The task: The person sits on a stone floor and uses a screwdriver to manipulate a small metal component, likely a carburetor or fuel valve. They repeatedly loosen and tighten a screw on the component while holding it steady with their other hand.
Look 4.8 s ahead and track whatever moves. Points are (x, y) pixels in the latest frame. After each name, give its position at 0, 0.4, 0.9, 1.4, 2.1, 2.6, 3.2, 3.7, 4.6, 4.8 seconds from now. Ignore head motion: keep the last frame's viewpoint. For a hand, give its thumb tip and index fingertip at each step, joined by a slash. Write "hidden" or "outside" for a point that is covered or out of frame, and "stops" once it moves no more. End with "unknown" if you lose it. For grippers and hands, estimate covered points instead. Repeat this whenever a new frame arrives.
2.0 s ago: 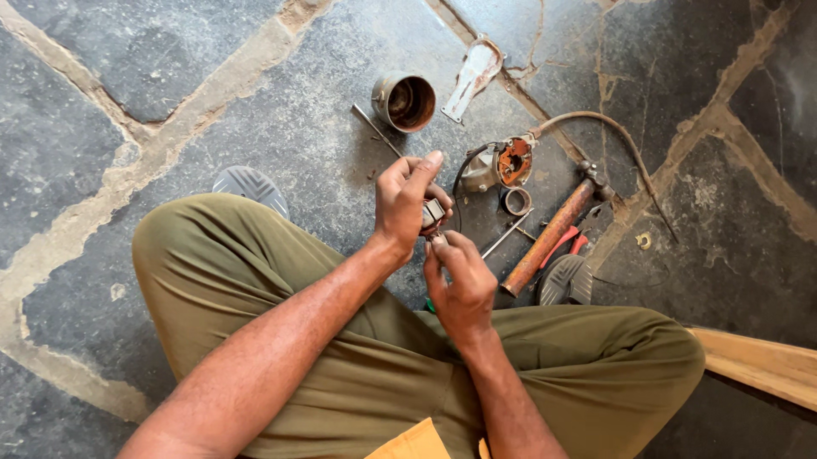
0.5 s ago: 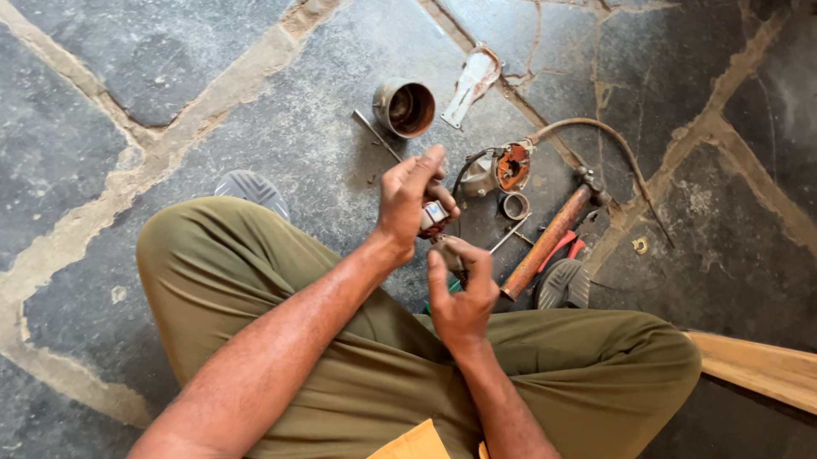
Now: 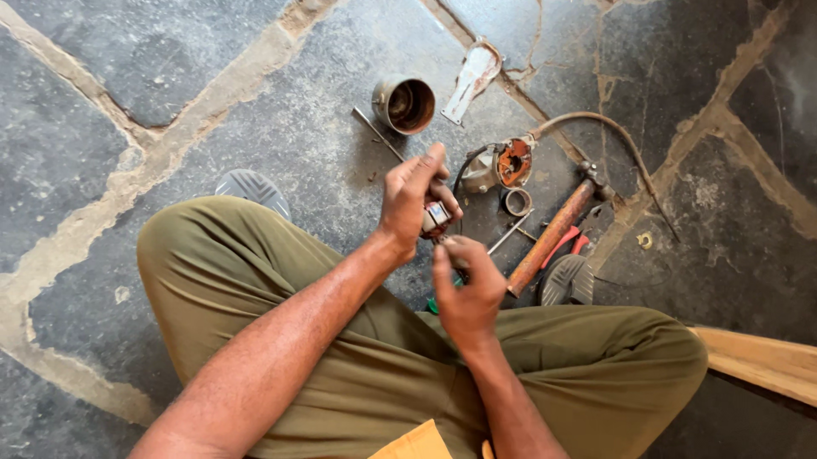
left hand: (433, 154)/(442, 178) (436, 155)/(446, 180) (434, 153)/(446, 177) (432, 152)/(443, 177) (427, 147)/(453, 163) (414, 146)/(444, 166) (417, 147)/(445, 165) (420, 148)/(444, 165) (426, 150)/(446, 167) (433, 155)/(449, 172)

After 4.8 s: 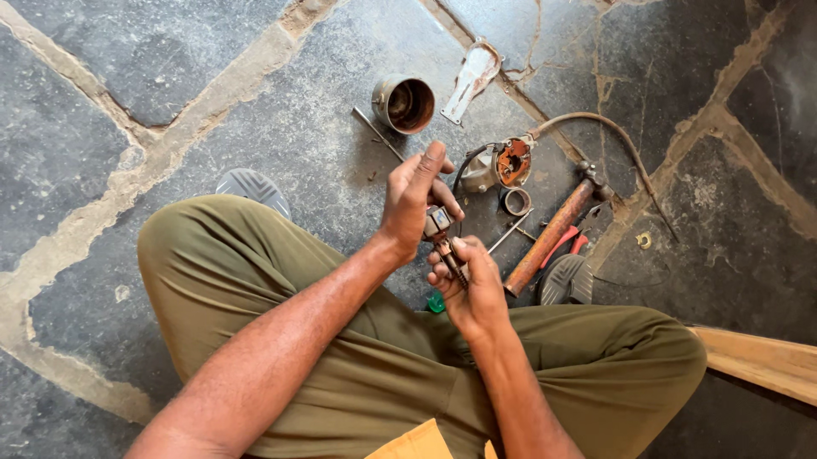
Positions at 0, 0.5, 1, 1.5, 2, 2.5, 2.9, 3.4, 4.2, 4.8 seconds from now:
left hand: (432, 153)/(449, 171) (429, 149)/(447, 170) (441, 151)/(451, 155) (440, 153)/(450, 164) (440, 153)/(449, 164) (432, 153)/(441, 169) (428, 149)/(437, 167) (431, 153)/(434, 170) (431, 155)/(430, 169) (429, 152)/(431, 164)
right hand: (457, 240)/(455, 242) (449, 242)/(452, 243) (460, 241)/(462, 241) (456, 237)/(456, 237) (452, 242)/(456, 242) (447, 244)/(452, 242) (445, 236)/(446, 234) (445, 239)/(447, 239) (436, 252)/(439, 253) (446, 239)/(448, 239)

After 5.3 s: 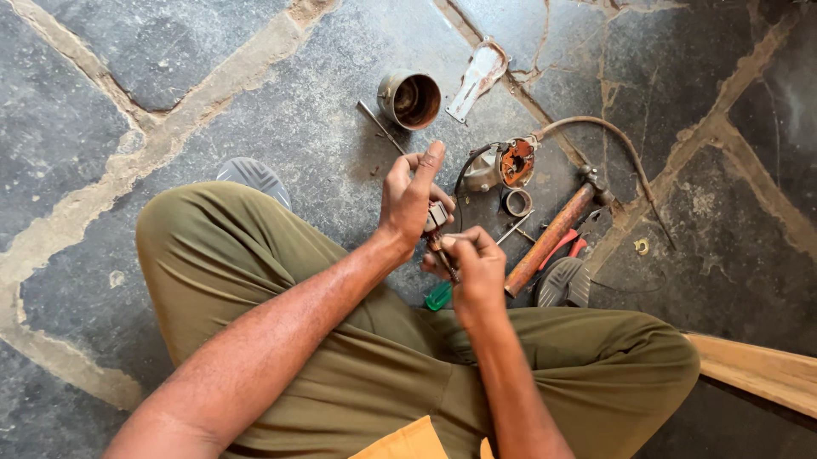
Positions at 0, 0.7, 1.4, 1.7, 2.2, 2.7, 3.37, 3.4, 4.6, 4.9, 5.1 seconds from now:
left hand: (437, 148)/(435, 160) (434, 145)/(439, 161) (434, 146)/(436, 156) (435, 147)/(437, 159) (440, 150)/(439, 159) (441, 149)/(439, 157) (453, 151)/(466, 151) (455, 151)/(468, 151) (440, 147)/(452, 168) stops
right hand: (448, 234)/(449, 237) (451, 241)/(455, 239) (449, 233)/(449, 234) (443, 238)/(448, 237) (448, 234)/(448, 236) (446, 234)/(450, 236) (459, 239)/(461, 238) (460, 241)/(463, 239) (437, 247)/(446, 244) (450, 237)/(450, 238) (436, 248)/(446, 246)

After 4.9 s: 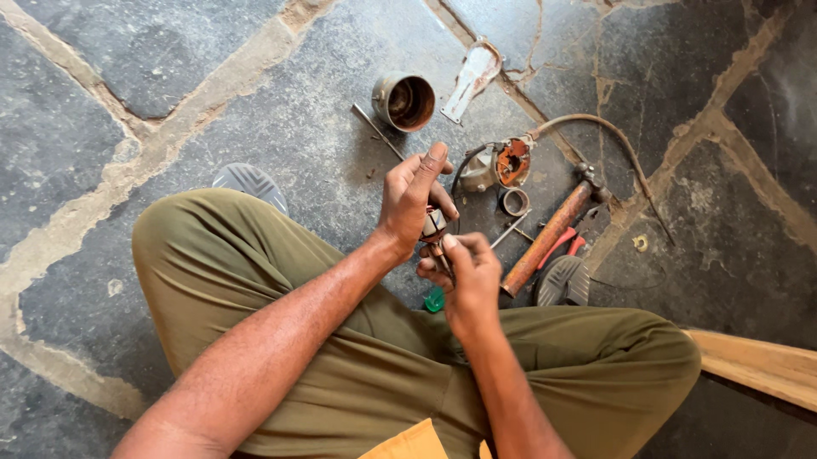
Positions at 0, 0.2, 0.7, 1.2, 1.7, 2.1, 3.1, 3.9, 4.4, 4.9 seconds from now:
left hand: (437, 153)/(450, 172) (434, 151)/(446, 169) (436, 152)/(448, 168) (443, 152)/(453, 163) (430, 150)/(449, 168) (444, 155)/(455, 170) (454, 155)/(461, 156) (441, 153)/(447, 162) stops
right hand: (447, 238)/(447, 239) (433, 250)/(443, 247) (434, 247)/(443, 246) (442, 250)/(454, 246) (441, 250)/(449, 249) (452, 242)/(453, 244) (451, 245)/(459, 242) (442, 245)/(448, 242) stops

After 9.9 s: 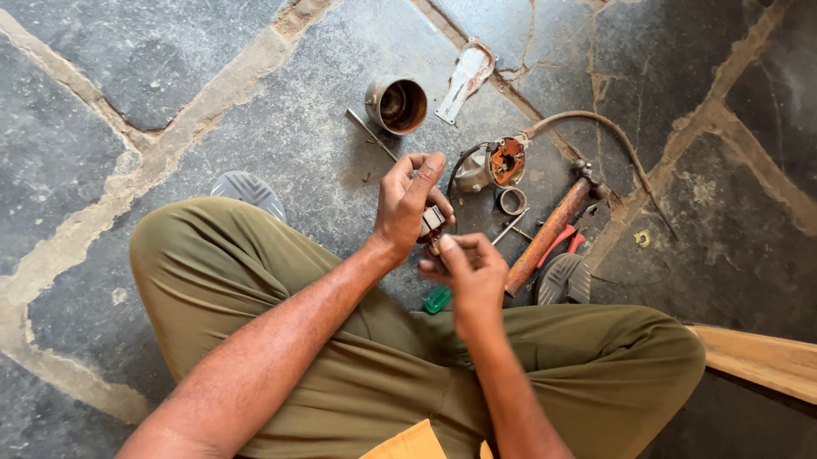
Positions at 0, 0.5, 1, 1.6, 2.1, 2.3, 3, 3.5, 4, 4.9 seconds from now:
left hand: (437, 159)/(438, 164) (441, 159)/(449, 163) (437, 160)/(447, 172) (434, 160)/(444, 168) (431, 159)/(440, 168) (436, 158)/(444, 166) (431, 157)/(440, 167) (427, 155)/(441, 164) (431, 161)/(444, 166) (448, 161)/(457, 176)
right hand: (445, 241)/(447, 241) (445, 248)/(454, 240) (443, 247)/(449, 247) (431, 253)/(443, 245) (436, 248)/(444, 242) (445, 242)/(443, 241) (438, 249)/(443, 244) (441, 245)/(447, 242) (440, 246)/(440, 246) (446, 245)/(449, 245)

